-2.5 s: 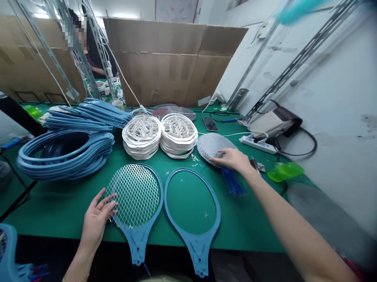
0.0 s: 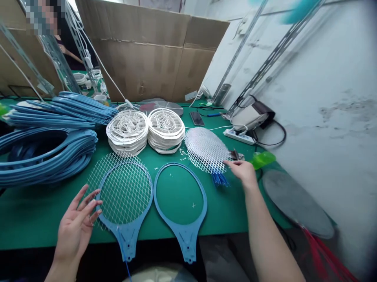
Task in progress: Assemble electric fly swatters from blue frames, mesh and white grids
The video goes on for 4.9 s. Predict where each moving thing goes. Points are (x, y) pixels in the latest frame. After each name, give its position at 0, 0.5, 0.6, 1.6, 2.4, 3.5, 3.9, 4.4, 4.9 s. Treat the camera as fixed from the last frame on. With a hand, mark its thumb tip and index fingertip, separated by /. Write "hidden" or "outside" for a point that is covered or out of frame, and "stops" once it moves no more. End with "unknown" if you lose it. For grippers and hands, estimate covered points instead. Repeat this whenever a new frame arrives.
coarse wire mesh with blue lead: (207, 151) (189, 165) (180, 172) (172, 197) (172, 197) (183, 190) (178, 194) stops
left hand: (96, 202)/(87, 184) (90, 204)/(82, 188) (89, 204)/(81, 188) (117, 232)/(85, 197) (113, 230)/(111, 200) (164, 226)/(153, 205) (170, 229)/(161, 200) (171, 234)/(169, 203) (173, 235)/(172, 203)
right hand: (224, 159)/(231, 163) (201, 180)/(205, 182) (191, 192)/(194, 196) (134, 199)/(140, 202) (133, 210)/(135, 204) (207, 198)/(208, 197) (201, 202)/(203, 204) (199, 202)/(203, 207) (197, 180)/(192, 175)

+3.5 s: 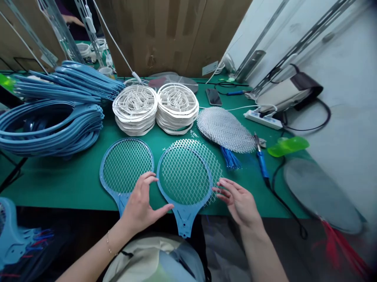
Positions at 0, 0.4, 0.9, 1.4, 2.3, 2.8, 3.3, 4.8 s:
coarse wire mesh with blue lead: (191, 172) (186, 175) (185, 176) stops
white plastic lightning-bolt grid: (135, 102) (135, 102) (135, 102) (135, 102) (135, 103) (137, 87) (114, 141) (137, 170)
white plastic lightning-bolt grid: (177, 100) (177, 100) (177, 100) (177, 100) (177, 100) (197, 119) (185, 173) (185, 173)
left hand: (169, 203)/(160, 183) (176, 206)/(167, 179) (176, 210)/(176, 182) (178, 211)/(179, 183) (125, 122)/(128, 121) (114, 89)/(119, 86) (74, 180)/(67, 177) (125, 152)/(128, 146)
right hand: (218, 180)/(219, 180) (210, 184)/(212, 186) (208, 184)/(211, 189) (207, 162)/(202, 157) (177, 115)/(176, 116) (196, 147)/(193, 142) (145, 138)/(145, 144) (133, 140)/(130, 141)

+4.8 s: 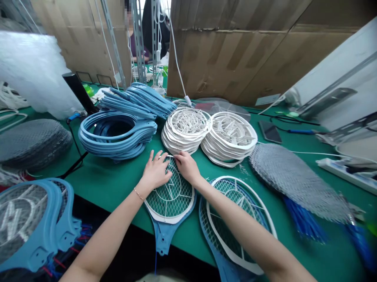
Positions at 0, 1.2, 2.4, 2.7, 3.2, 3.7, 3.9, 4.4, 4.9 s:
white plastic lightning-bolt grid: (240, 219) (240, 219) (242, 224) (239, 216) (228, 219) (228, 220) (229, 221) (229, 223) (234, 221)
left hand: (169, 170)/(171, 163) (157, 198)/(166, 183) (175, 215)/(178, 178) (244, 223)/(237, 199) (250, 216)/(229, 197) (247, 221)/(226, 194) (249, 223)/(226, 195) (249, 222)/(233, 191) (250, 223)/(229, 196)
right hand: (176, 158)/(172, 158) (168, 226)/(172, 221) (211, 200)/(212, 193) (246, 184)/(242, 177) (240, 185)/(234, 185) (237, 184)/(232, 185) (236, 183)/(231, 182) (235, 189)/(234, 189) (244, 276)/(247, 279)

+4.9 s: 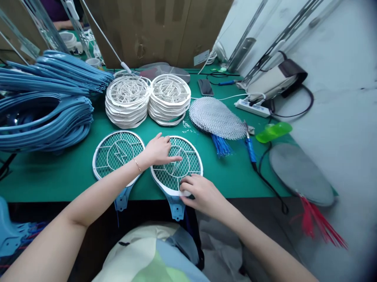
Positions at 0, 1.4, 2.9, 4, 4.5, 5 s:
fine wire mesh with red lead: hidden hidden (301, 168) (306, 174) (282, 165) (248, 152)
left hand: (183, 160)/(172, 148) (172, 188)/(174, 176) (163, 189)/(172, 171) (161, 188)/(170, 171) (162, 186)/(169, 168) (150, 154)/(157, 146)
right hand: (182, 195)/(183, 195) (180, 193)/(176, 192) (304, 176)/(332, 184) (339, 196)/(357, 214) unknown

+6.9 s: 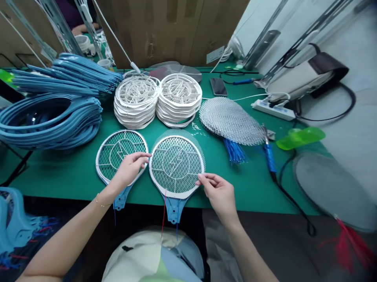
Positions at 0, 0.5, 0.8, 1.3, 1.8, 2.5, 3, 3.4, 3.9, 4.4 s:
blue-handled soldering iron: (269, 151) (269, 151) (269, 151) (269, 151) (269, 151) (269, 151) (269, 151) (268, 148) (346, 125) (196, 140)
left hand: (148, 155)/(152, 156) (160, 163)/(163, 151) (181, 179)/(182, 154) (181, 182)/(185, 152) (181, 182)/(185, 152) (180, 186)/(188, 157) (181, 186)/(188, 157) (182, 186)/(188, 156) (182, 187)/(191, 160) unknown
right hand: (198, 173)/(199, 176) (194, 174)/(197, 179) (195, 173)/(199, 178) (195, 171)/(200, 178) (194, 171)/(200, 178) (207, 190)/(197, 186) (219, 185)/(210, 183) (267, 154)/(271, 158) (322, 138)/(332, 136) (205, 143)/(203, 139)

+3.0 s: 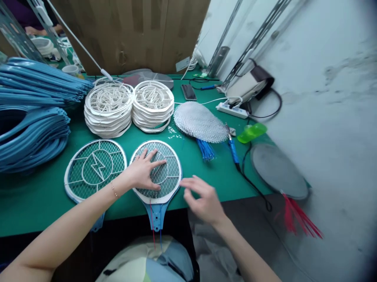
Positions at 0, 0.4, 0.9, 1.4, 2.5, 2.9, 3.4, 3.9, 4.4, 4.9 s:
blue-handled soldering iron: (232, 146) (231, 144) (274, 122) (172, 144) (168, 146) (169, 142) (214, 203) (205, 204) (204, 200) (205, 199)
right hand: (194, 184)/(186, 183) (232, 149)/(235, 152) (261, 133)/(268, 130) (177, 146)/(177, 142) (180, 148)/(171, 146) (179, 145)/(177, 142) (228, 210)/(215, 200) (218, 209)/(207, 199) (216, 203)/(205, 196) (215, 205)/(205, 198)

